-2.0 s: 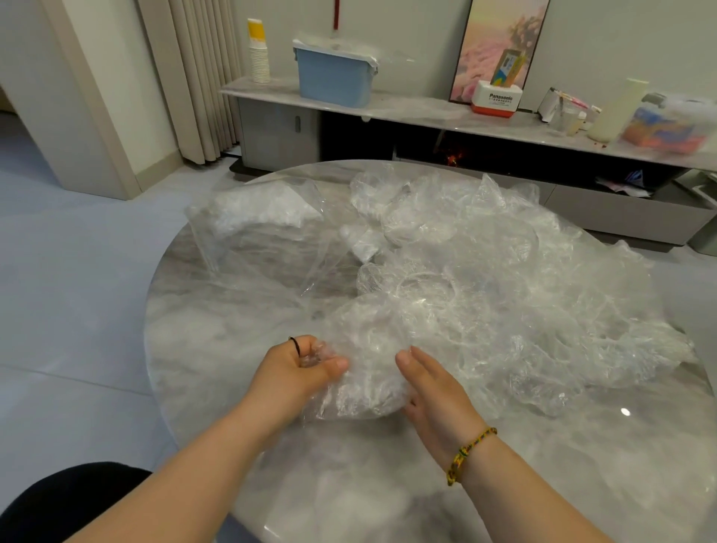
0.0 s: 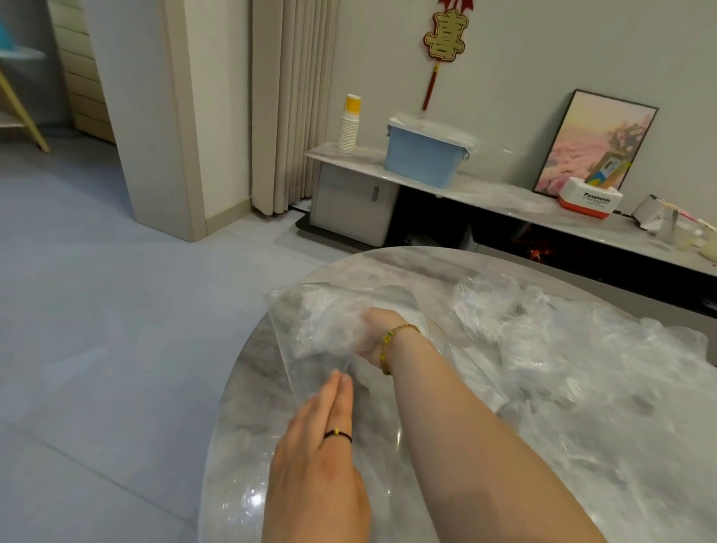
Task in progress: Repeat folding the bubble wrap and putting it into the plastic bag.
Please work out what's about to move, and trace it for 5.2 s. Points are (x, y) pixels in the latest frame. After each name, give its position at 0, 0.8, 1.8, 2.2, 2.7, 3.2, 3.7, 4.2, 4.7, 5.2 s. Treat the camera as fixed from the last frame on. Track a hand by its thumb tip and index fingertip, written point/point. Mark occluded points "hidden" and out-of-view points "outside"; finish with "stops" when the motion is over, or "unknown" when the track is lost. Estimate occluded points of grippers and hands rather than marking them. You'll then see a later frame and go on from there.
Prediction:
clear plastic bag: (347, 341) (337, 333) (318, 334) (347, 337) (355, 340) stops
clear elastic-edged plastic cover: (334, 325) (305, 318) (306, 314) (306, 314) hidden hidden hidden hidden hidden hidden
clear elastic-edged plastic cover: (546, 469) (546, 469) (546, 469) (546, 469) (546, 469) (546, 469) (541, 498) outside outside outside
left hand: (333, 471)/(357, 374) (318, 447)/(331, 356) (298, 399)/(334, 356) (323, 412)/(335, 342) (386, 435)/(384, 386) outside/(464, 520) outside/(523, 504) outside outside outside
right hand: (360, 312)/(359, 314) (321, 318)/(342, 293) (270, 322)/(264, 297) (315, 335)/(307, 303) outside/(558, 519) outside/(562, 489) outside outside outside outside

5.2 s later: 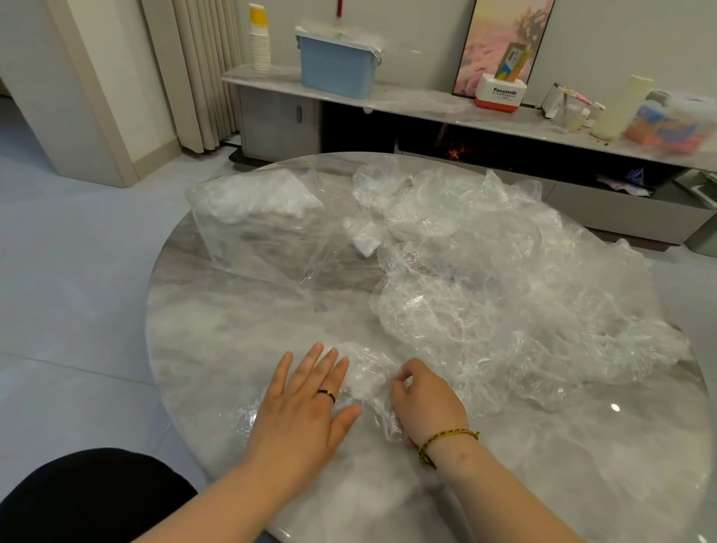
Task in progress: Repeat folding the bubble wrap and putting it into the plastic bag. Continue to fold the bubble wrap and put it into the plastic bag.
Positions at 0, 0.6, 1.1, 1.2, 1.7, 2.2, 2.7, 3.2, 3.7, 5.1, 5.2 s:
clear elastic-edged plastic cover: (353, 386) (351, 391) (355, 389) (356, 390) (342, 394) (341, 389) (362, 384) (370, 400) (363, 396) (367, 369) (366, 362)
left hand: (356, 379)/(337, 388) (353, 398)/(354, 332) (358, 397)/(355, 334) (372, 392)/(355, 335) (309, 381)/(295, 380) (290, 368)/(271, 397) (341, 382)/(333, 340) (363, 394)/(359, 387) (364, 402)/(342, 416) (350, 365)/(335, 353) (341, 340)/(333, 334)
right hand: (397, 369)/(395, 376) (364, 391)/(357, 358) (374, 370)/(371, 393) (372, 370)/(368, 393) (341, 402)/(345, 388) (306, 456)/(304, 454) (390, 376)/(392, 394) (381, 425)/(385, 349) (372, 417)/(367, 409) (352, 367)/(351, 361) (367, 356)/(358, 357)

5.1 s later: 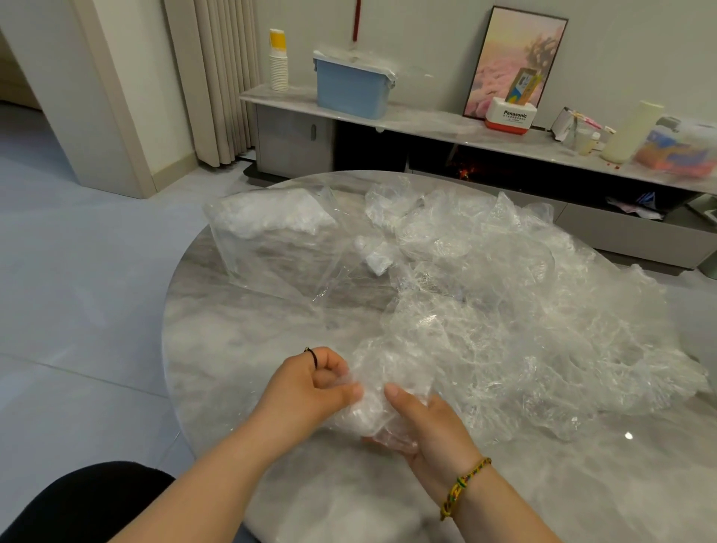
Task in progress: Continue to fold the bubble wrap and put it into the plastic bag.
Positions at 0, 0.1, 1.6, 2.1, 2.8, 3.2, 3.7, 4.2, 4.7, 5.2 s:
clear plastic bag: (280, 241) (280, 241) (242, 222) (227, 223) (248, 229) (263, 240) stops
clear elastic-edged plastic cover: (379, 390) (378, 383) (235, 224) (212, 218) (232, 215) (232, 215) hidden hidden hidden hidden
clear elastic-edged plastic cover: hidden hidden hidden hidden hidden hidden (435, 328) (428, 328) (381, 405) (367, 400)
left hand: (363, 385)/(349, 373) (355, 361)/(347, 355) (254, 278)/(264, 276) (225, 258)/(230, 220) (229, 260)/(241, 229) (241, 259)/(256, 253) (373, 365)/(368, 316) (373, 380)/(357, 291) (319, 445)/(309, 457) (276, 367)/(302, 356)
right hand: (365, 388)/(363, 382) (380, 377)/(371, 378) (227, 209)/(245, 213) (229, 216)/(234, 216) (259, 210)/(274, 195) (339, 267)/(322, 259) (416, 361)/(437, 323) (434, 350)/(418, 344) (405, 507)/(393, 426) (449, 413)/(467, 385)

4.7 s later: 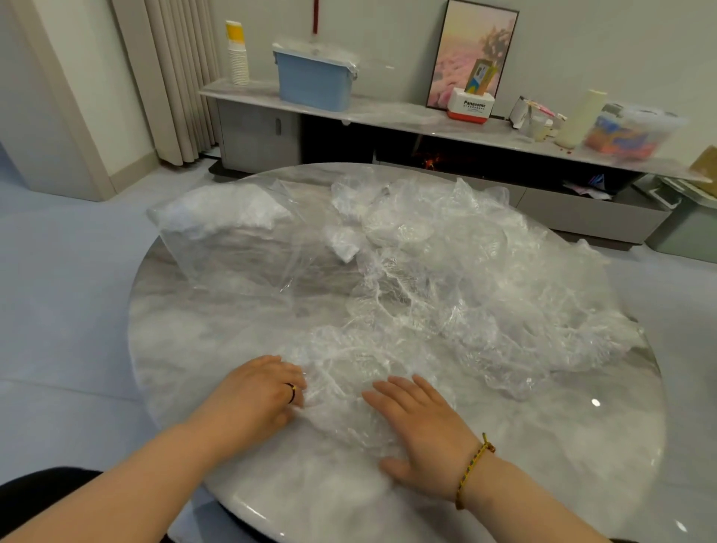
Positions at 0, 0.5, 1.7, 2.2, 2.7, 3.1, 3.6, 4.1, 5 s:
clear elastic-edged plastic cover: (350, 381) (337, 379) (302, 412) (318, 405) (324, 417) (320, 412) (323, 407) (307, 409) (335, 402)
left hand: (292, 423)/(283, 436) (247, 355)/(272, 342) (280, 447)/(281, 455) (269, 358)/(270, 362) (318, 381)/(311, 391) (319, 395)/(308, 401) (327, 406)/(320, 345) (283, 381)/(269, 391) (274, 395)/(302, 370)
right hand: (375, 471)/(363, 400) (415, 385)/(432, 359) (359, 455)/(332, 443) (363, 377)/(366, 377) (369, 399)/(353, 368) (346, 389)/(342, 406) (346, 391)/(336, 387) (325, 423)/(322, 412) (293, 440)/(291, 436)

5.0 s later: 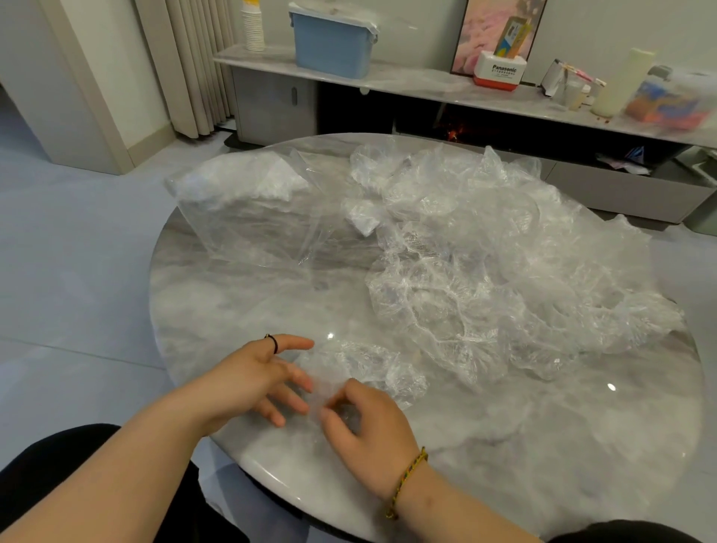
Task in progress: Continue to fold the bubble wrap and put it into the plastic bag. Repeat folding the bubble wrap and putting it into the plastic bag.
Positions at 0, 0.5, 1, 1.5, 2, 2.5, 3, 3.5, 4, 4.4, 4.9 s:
clear elastic-edged plastic cover: (356, 375) (365, 375) (390, 373) (401, 381) (392, 378) (392, 375) (380, 377) (371, 363) (373, 356) (377, 269) (299, 224)
left hand: (294, 366)/(322, 342) (352, 362)/(351, 342) (385, 374)/(380, 393) (415, 399)/(410, 337) (397, 388)/(374, 394) (397, 389)/(399, 342) (374, 352)/(364, 313) (357, 335)/(352, 323) (354, 317)/(348, 300) (239, 213)/(196, 196) (227, 258)/(192, 216)
right hand: (314, 411)/(311, 407) (379, 361)/(380, 381) (410, 348)/(421, 365) (437, 370)/(427, 347) (397, 374)/(403, 376) (401, 379)/(396, 367) (399, 384)/(389, 375) (384, 358)/(434, 296) (398, 374)/(367, 359) (377, 279)/(378, 264) (310, 230)/(298, 219)

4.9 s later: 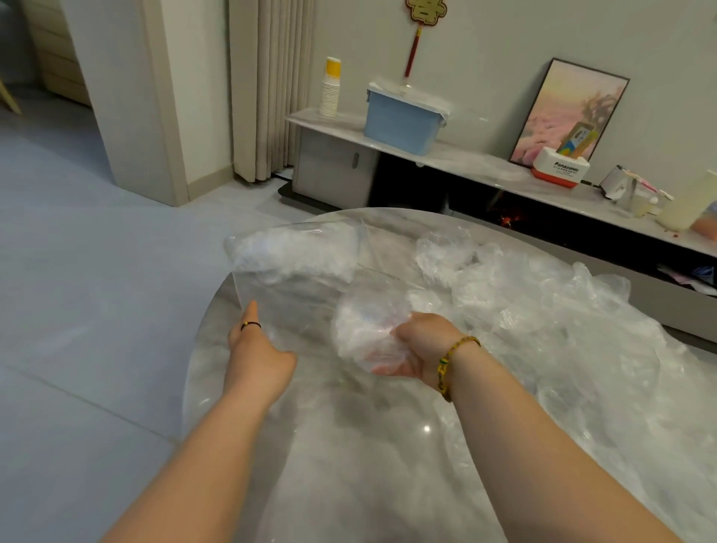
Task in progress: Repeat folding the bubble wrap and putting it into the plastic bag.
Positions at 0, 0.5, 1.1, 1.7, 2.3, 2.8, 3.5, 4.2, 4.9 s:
clear elastic-edged plastic cover: (372, 328) (297, 285) (278, 274) stops
clear elastic-edged plastic cover: (527, 474) (527, 474) (527, 474) (527, 474) (527, 474) (515, 478) (433, 511) (429, 514) (444, 508)
left hand: (284, 353)/(254, 297) (280, 342)/(255, 293) (266, 341)/(251, 291) (281, 325)/(257, 270) outside/(443, 431) outside/(484, 482) (354, 535)/(373, 477) (381, 501)/(381, 531) (472, 535)/(444, 440)
right hand: (386, 340)/(375, 326) (308, 295)/(301, 288) (271, 256)/(301, 252) (332, 316)/(325, 294) (523, 517)/(540, 440) outside outside (489, 522)/outside (496, 508)/(492, 443)

